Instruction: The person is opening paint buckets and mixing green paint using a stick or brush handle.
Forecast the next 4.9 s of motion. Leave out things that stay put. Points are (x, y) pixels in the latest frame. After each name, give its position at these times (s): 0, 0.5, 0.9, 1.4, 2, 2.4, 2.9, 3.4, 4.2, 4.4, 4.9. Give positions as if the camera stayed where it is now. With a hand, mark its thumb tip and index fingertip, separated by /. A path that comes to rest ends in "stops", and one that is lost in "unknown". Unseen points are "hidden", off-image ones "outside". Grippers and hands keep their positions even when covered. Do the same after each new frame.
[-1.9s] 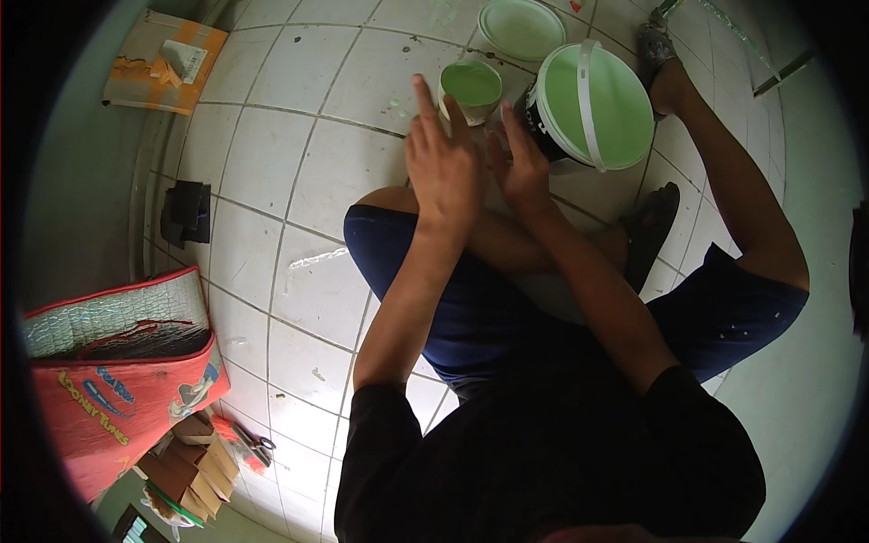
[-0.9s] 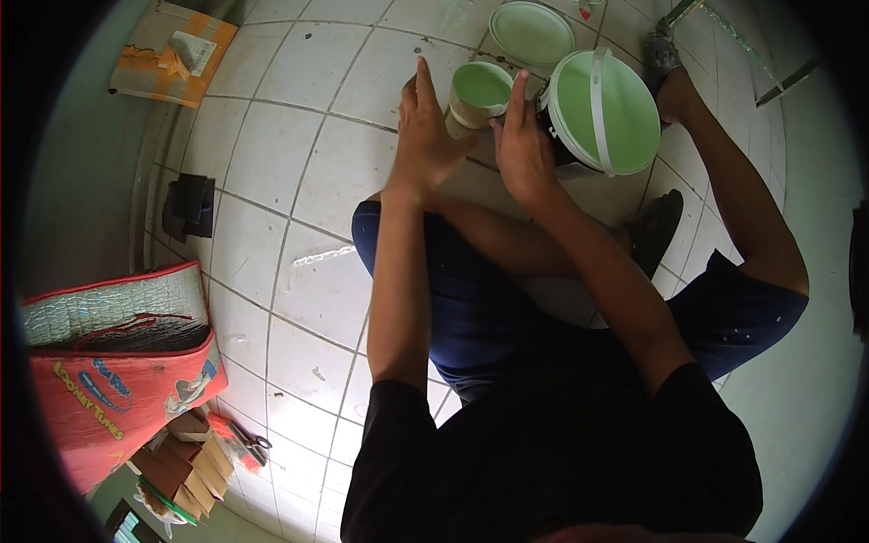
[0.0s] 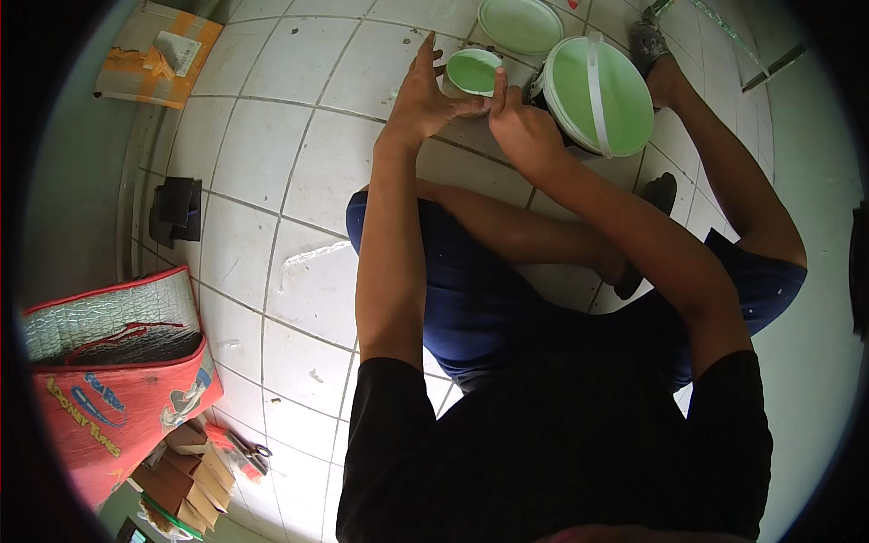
small plastic cup of green paint: (472, 76) (476, 79) (476, 79) (477, 80) (459, 64) (445, 61) (448, 54) (356, 24) (309, 42) (306, 40) (317, 42)
large black-labelled bucket of green paint: (592, 98) (592, 98) (587, 98) (586, 100) (574, 91) (565, 83) (562, 77) (535, 53) outside outside outside
left hand: (487, 113)/(430, 38) (487, 109)/(431, 39) (493, 120)/(432, 36) (491, 116)/(427, 38) (479, 95)/(403, 34) (474, 93)/(394, 42) (471, 87)/(402, 41) (406, 45)/(310, 41) (361, 55)/(263, 69) (365, 52)/(266, 66) (374, 58)/(274, 67)
right hand: (508, 110)/(501, 72) (521, 133)/(496, 93) (545, 165)/(541, 138) (594, 166)/(621, 114) (579, 154)/(603, 111) (569, 147)/(611, 89) (565, 144)/(610, 85) (537, 118)/(586, 59) (422, 46)/(499, 4) (426, 41)/(500, 3) (513, 49)/(507, 30)

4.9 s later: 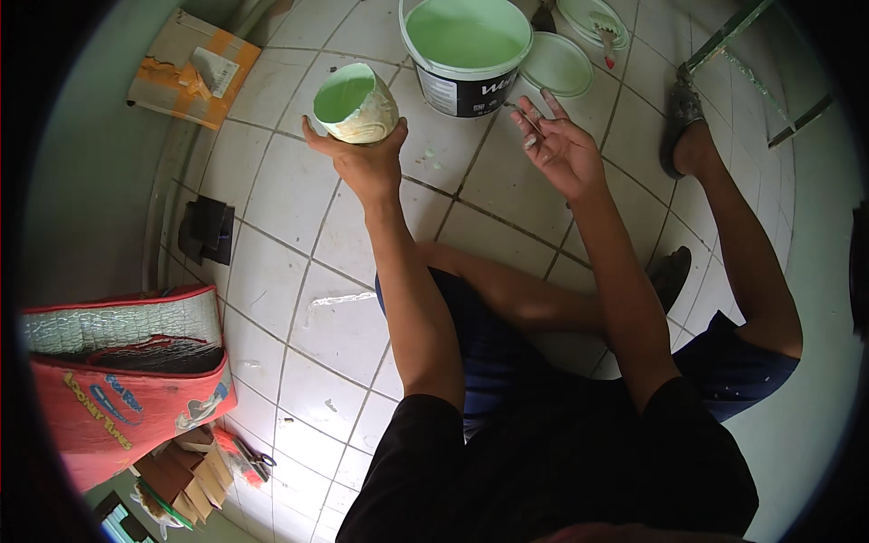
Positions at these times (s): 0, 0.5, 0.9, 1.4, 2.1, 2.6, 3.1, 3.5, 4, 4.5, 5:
small plastic cup of green paint: (354, 103) (380, 102) (447, 101) (573, 147) (558, 147) (553, 146) (553, 146) (553, 146) (553, 146) (547, 142) (562, 145)
left hand: (410, 121)/(311, 119) (422, 125)/(325, 109) (484, 140)/(381, 92) (576, 183)/(518, 108) (564, 182)/(518, 112) (519, 180)/(481, 113) (342, 212)/(304, 211) (382, 221)/(361, 220) (379, 218)/(354, 215) (557, 178)/(507, 115) (576, 170)/(526, 115)
right hand: (546, 122)/(542, 96) (577, 125)/(546, 110) (600, 136)/(593, 134) (605, 144)/(604, 132) (577, 159)/(589, 143) (568, 171)/(586, 144) (616, 152)/(630, 132) (655, 141)/(649, 123) (667, 143)/(657, 127) (587, 182)/(613, 131) (580, 193)/(609, 148)

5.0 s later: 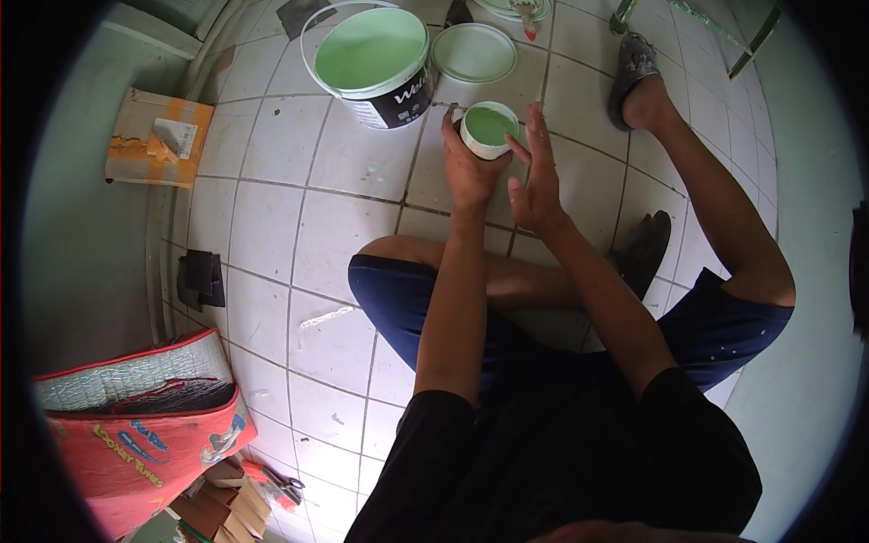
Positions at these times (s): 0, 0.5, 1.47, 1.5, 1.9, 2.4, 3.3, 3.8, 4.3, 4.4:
left hand: (514, 150)/(452, 111) (509, 151)/(445, 114) (510, 146)/(449, 110) (510, 147)/(450, 109) (429, 151)/(427, 123) (447, 164)/(428, 100) (417, 159)/(464, 109) (411, 185)/(443, 128) (435, 151)/(444, 127) (429, 149)/(444, 126)
right hand: (509, 173)/(524, 121) (583, 134)/(590, 109) (555, 126)/(550, 101) (548, 130)/(555, 99) (517, 154)/(554, 104) (479, 160)/(537, 107) (467, 156)/(533, 102) (468, 155)/(534, 103) (474, 160)/(532, 103) (478, 162)/(531, 105)

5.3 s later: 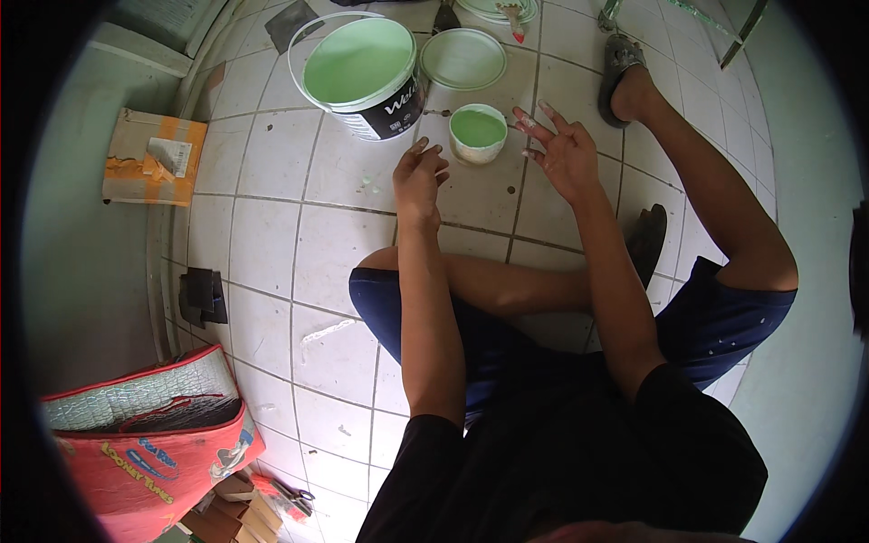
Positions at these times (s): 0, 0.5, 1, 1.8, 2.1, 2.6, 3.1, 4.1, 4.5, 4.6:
left hand: (432, 149)/(431, 140) (431, 153)/(425, 141) (398, 154)/(431, 139) (416, 147)/(438, 137) (437, 160)/(420, 150) (356, 122)/(327, 94) (387, 88)/(355, 71) (443, 159)/(431, 154) (433, 155)/(420, 151) (434, 156)/(421, 152)
right hand: (564, 121)/(536, 103) (568, 116)/(546, 102) (565, 118)/(544, 107) (521, 150)/(535, 116) (529, 141)/(541, 114) (570, 99)/(571, 77) (635, 84)/(623, 80) outside outside outside

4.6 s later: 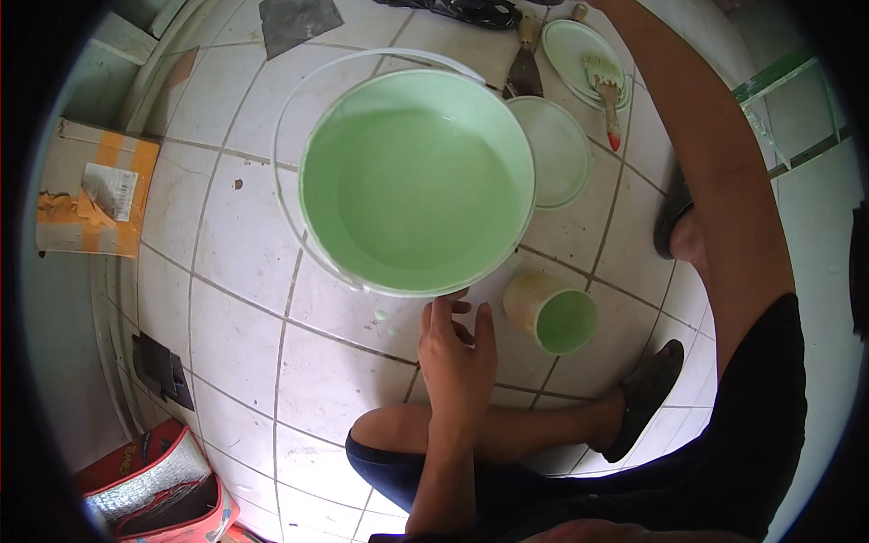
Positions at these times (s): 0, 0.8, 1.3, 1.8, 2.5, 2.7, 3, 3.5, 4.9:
small plastic cup of green paint: (551, 314) (551, 314) (551, 314) (551, 314) (550, 297) (550, 295) (548, 285) (562, 286) (550, 276)
brown tin can with gold rim: outside outside outside outside (801, 232) (761, 293) (711, 303) (683, 306) (677, 333)
left hand: (486, 309)/(466, 291) (475, 304)/(457, 287) (481, 303)/(462, 286) (487, 321)/(461, 274) (557, 321)/(524, 249) (559, 314)/(524, 250) (559, 302)/(517, 243) (567, 305)/(532, 245) (538, 313)/(494, 265)
right hand: outside outside outside outside (795, 253)/(807, 237) (754, 317)/(775, 303) (709, 336)/(734, 321) (694, 340)/(716, 328) (692, 365)/(711, 348)

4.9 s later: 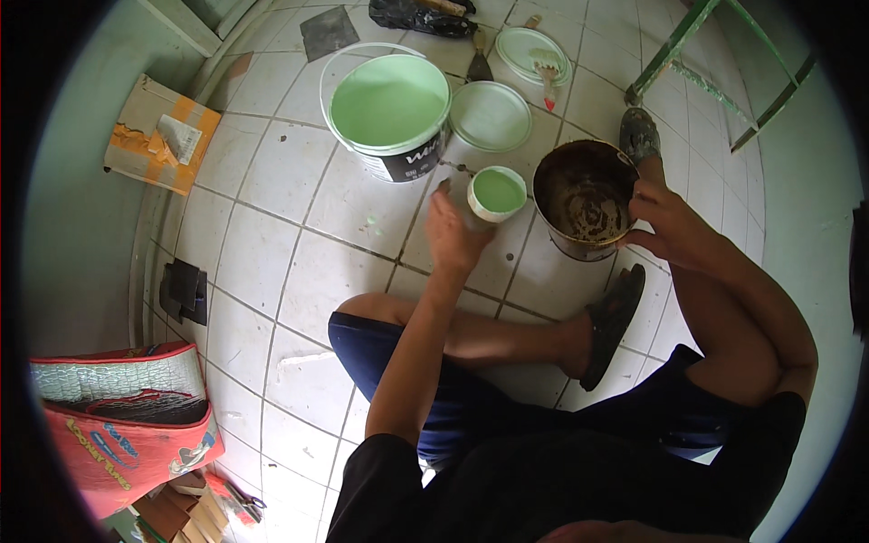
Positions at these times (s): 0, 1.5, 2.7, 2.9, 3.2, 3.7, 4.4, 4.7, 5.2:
brown tin can with gold rim: (587, 198) (583, 215) (575, 218) (577, 218) (578, 219) (578, 219) (578, 219) (589, 212) (606, 164)
left hand: (493, 230)/(452, 187) (548, 258)/(556, 241) (546, 263)/(555, 247) (547, 264)/(558, 247) (548, 265)/(559, 249) (548, 265)/(557, 249) (544, 270)/(557, 250) (548, 264)/(555, 230) (559, 262)/(554, 226)
right hand: (630, 248)/(639, 223) (628, 259)/(635, 227) (620, 258)/(628, 224) (619, 258)/(628, 225) (620, 257)/(630, 225) (621, 257)/(631, 226) (623, 257)/(630, 224) (632, 255)/(640, 225) (643, 206)/(662, 193)

